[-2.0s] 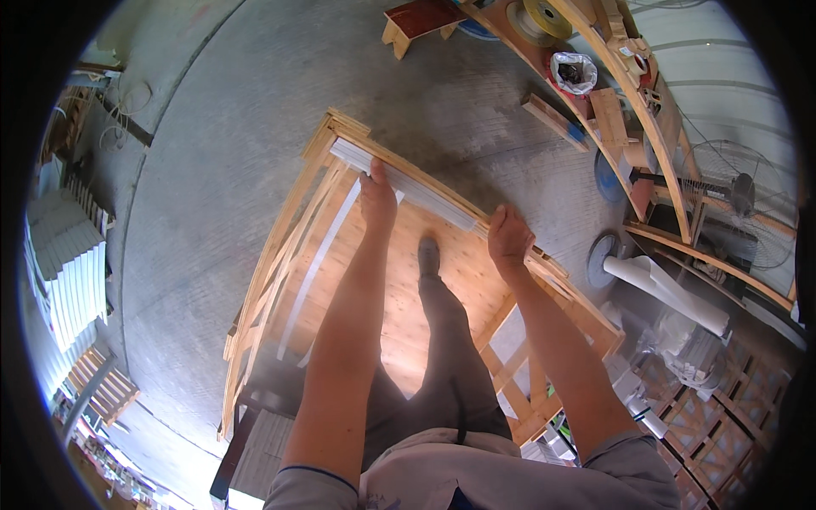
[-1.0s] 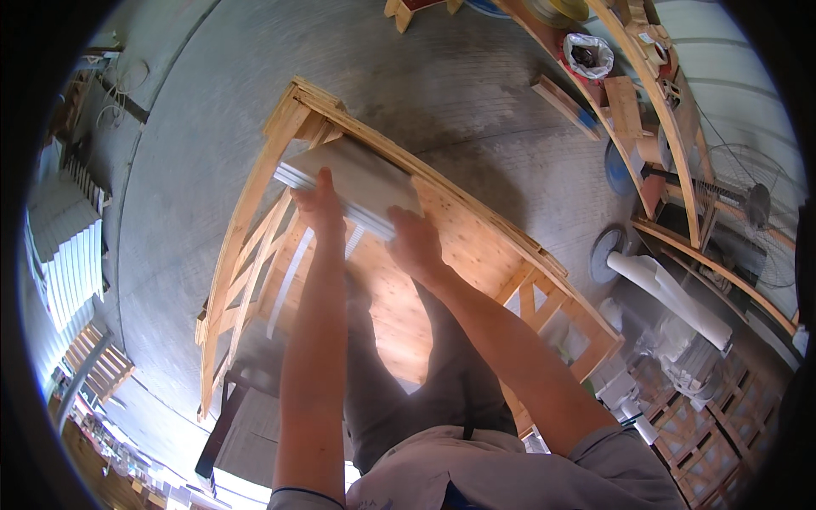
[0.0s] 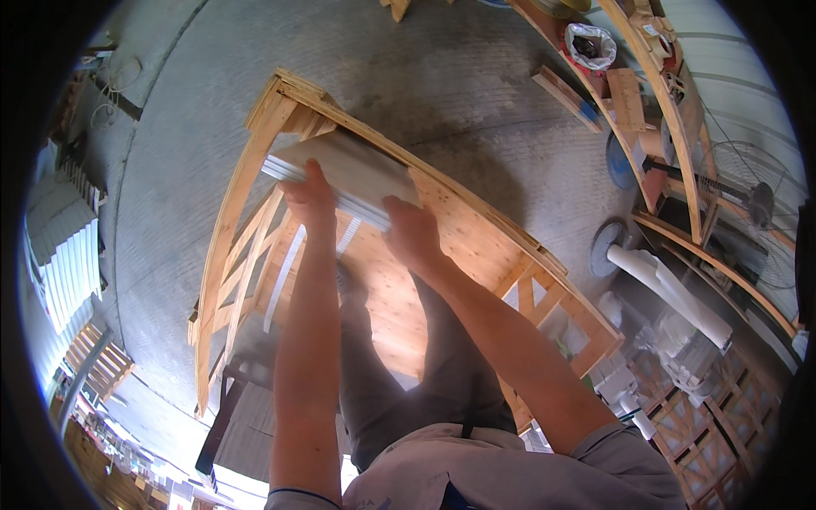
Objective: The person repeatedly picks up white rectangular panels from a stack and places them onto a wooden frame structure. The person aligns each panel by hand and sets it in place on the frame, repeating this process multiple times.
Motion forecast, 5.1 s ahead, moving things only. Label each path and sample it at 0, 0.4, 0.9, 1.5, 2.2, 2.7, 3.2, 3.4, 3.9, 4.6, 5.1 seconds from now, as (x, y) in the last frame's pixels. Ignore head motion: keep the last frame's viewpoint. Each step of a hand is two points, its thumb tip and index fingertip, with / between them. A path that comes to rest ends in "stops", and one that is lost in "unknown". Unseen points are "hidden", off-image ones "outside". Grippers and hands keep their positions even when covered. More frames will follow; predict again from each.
bundle of white marble panels: (347, 178) (345, 175) (344, 176) (356, 182) (351, 184) (354, 185) (353, 185) (351, 186) (372, 201) (389, 201) (383, 198)
left hand: (311, 159)/(297, 176) (307, 154)/(293, 171) (305, 155)/(293, 173) (311, 147)/(297, 168) (309, 147)/(293, 165) (310, 148)/(295, 165) (310, 151)/(294, 167) (309, 155)/(294, 169) (350, 198)/(330, 210) (400, 219)/(368, 227) (400, 210)/(363, 222)
right hand: (391, 225)/(388, 211) (384, 226)/(381, 211) (383, 229)/(382, 214) (410, 201)/(401, 213) (410, 203)/(399, 215) (411, 206)/(400, 216) (409, 207)/(395, 221) (410, 211)/(395, 224) (432, 238)/(422, 253) (456, 244)/(446, 261) (457, 238)/(446, 254)

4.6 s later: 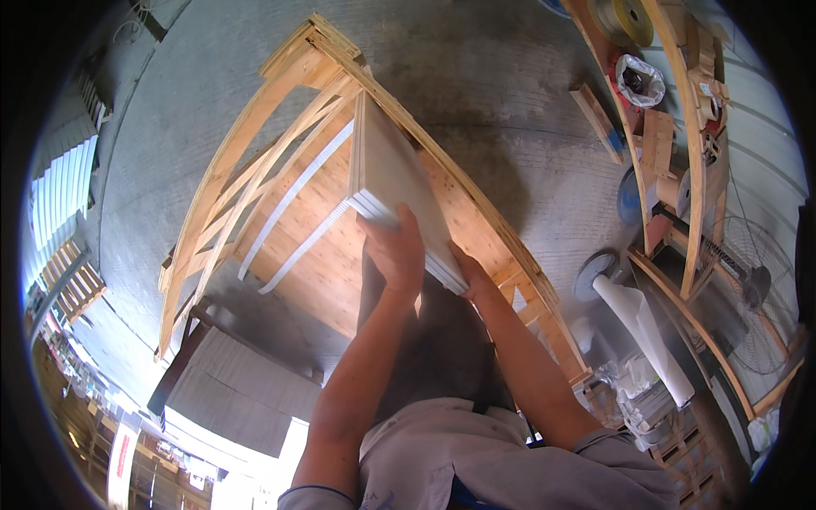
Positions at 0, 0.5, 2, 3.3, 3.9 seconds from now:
bundle of white marble panels: (395, 181) (391, 176) (453, 168) (446, 169) (365, 160)
left hand: (404, 206)/(368, 206) (406, 197)/(364, 199) (366, 215)/(356, 214) (369, 184)/(360, 177) (382, 166)/(355, 157)
right hand: (452, 240)/(438, 254) (455, 235)/(440, 248) (493, 240)/(477, 247) (489, 239)/(473, 251) (427, 203)/(411, 216)

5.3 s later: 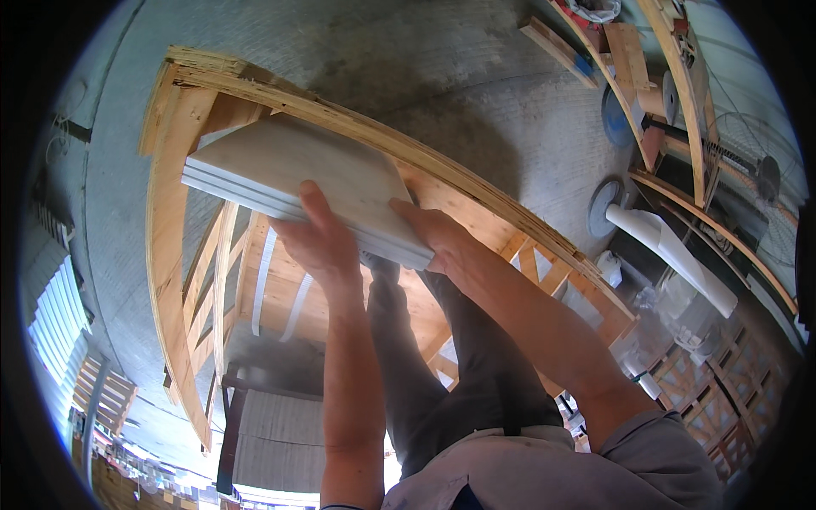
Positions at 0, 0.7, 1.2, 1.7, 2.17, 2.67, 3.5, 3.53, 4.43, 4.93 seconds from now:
bundle of white marble panels: (306, 182) (325, 171) (333, 141) (354, 123) (363, 108) (370, 140) (352, 120) stops
left hand: (307, 185)/(286, 186) (310, 169)/(298, 164) (334, 131)/(301, 133) (313, 114)/(276, 127) (345, 115)/(282, 128) (331, 120)/(276, 127) (321, 155)/(313, 154) (324, 168)/(321, 165) (365, 413)/(367, 409) (385, 442)/(387, 438)
right hand: (393, 200)/(385, 220) (438, 205)/(419, 217) (449, 242)/(436, 255) (429, 156)/(416, 163) (416, 152)/(405, 158) (412, 155)/(402, 160) (457, 276)/(451, 276) (457, 279)/(452, 280) (418, 186)/(432, 176) (397, 279)/(399, 276)

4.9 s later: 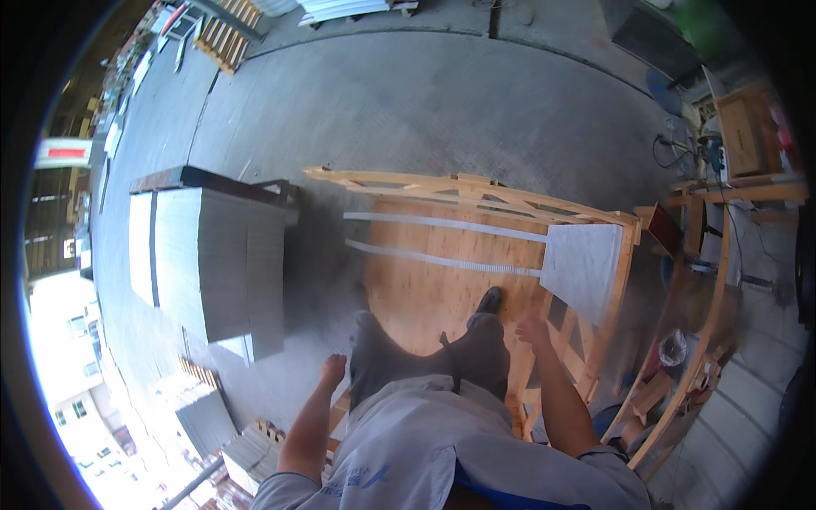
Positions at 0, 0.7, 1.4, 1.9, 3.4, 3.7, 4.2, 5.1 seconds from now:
left hand: (342, 361)/(345, 363) (210, 272)/(203, 272) (211, 283)/(200, 282) (210, 278)/(199, 279) (208, 288)/(202, 285) (185, 321)/(189, 322) (198, 320)/(206, 317) (190, 320)/(198, 323)
right hand: (526, 319)/(523, 321) (391, 369)/(388, 370) (341, 351)/(341, 350) (322, 353)/(321, 355) (257, 333)/(261, 333) (234, 341)/(240, 342) (223, 339)/(234, 345) (221, 351)/(235, 355)

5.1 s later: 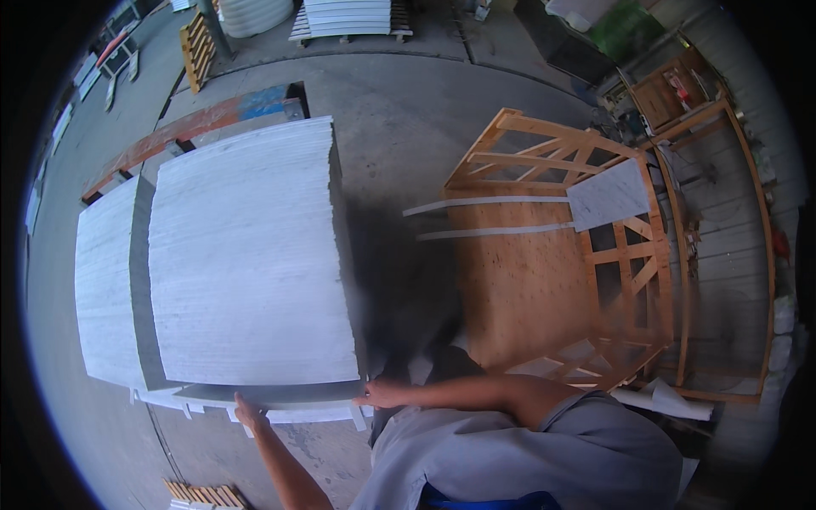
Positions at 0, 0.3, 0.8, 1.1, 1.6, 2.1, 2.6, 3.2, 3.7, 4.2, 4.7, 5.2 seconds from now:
bundle of white marble panels: (291, 397) (279, 405) (291, 412) (315, 412) (370, 395) (449, 363) (528, 322) (548, 282) (546, 258) (570, 242) (599, 243) (605, 248)
left hand: (236, 392)/(246, 395) (238, 396)/(245, 395) (243, 415)/(246, 414) (266, 425)/(271, 423) (333, 434)/(329, 431) (392, 414)/(405, 409) (468, 374)/(455, 369) (489, 293)/(484, 275) (483, 244)/(478, 245) (514, 221)/(509, 228) (555, 223)/(549, 228) (568, 230)/(564, 233)
right hand: (353, 402)/(373, 401) (349, 389)/(358, 404) (353, 405)/(360, 416) (374, 396)/(384, 408) (422, 362)/(410, 370) (496, 333)/(485, 336) (585, 307)/(576, 313) (588, 302)/(582, 297) (585, 269)/(582, 268) (613, 244)/(604, 248) (634, 255)/(629, 254) (628, 248)/(623, 251)

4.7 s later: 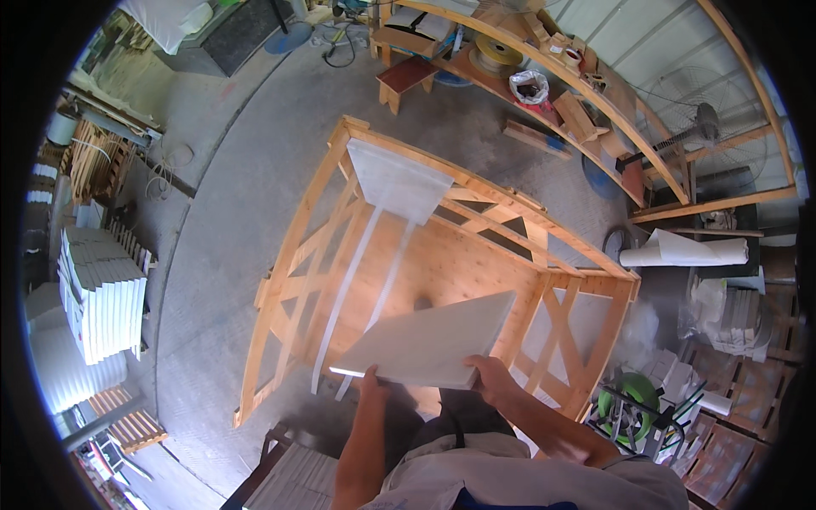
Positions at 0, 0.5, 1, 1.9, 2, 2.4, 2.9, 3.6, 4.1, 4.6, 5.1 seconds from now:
bundle of white marble panels: (427, 342) (448, 298) (432, 297) (411, 295) (413, 293) (406, 302) (406, 277) (384, 221) (380, 217) (381, 219) (397, 198)
left hand: (373, 364)/(377, 362) (399, 306)/(401, 307) (411, 331)/(412, 329) (361, 333)/(358, 332) (365, 335)/(361, 333) (369, 336)/(359, 338) (363, 295)/(360, 296) (347, 215)/(342, 216) (344, 207)/(339, 211) (335, 209)/(333, 210) (361, 154)/(362, 157)
right hand: (469, 361)/(460, 365) (463, 320)/(462, 320) (424, 334)/(429, 328) (456, 301)/(450, 306) (453, 301)/(447, 307) (437, 299)/(435, 305) (442, 290)/(442, 298) (421, 235)/(415, 244) (417, 231)/(411, 241) (422, 231)/(411, 241) (489, 260)/(480, 266)

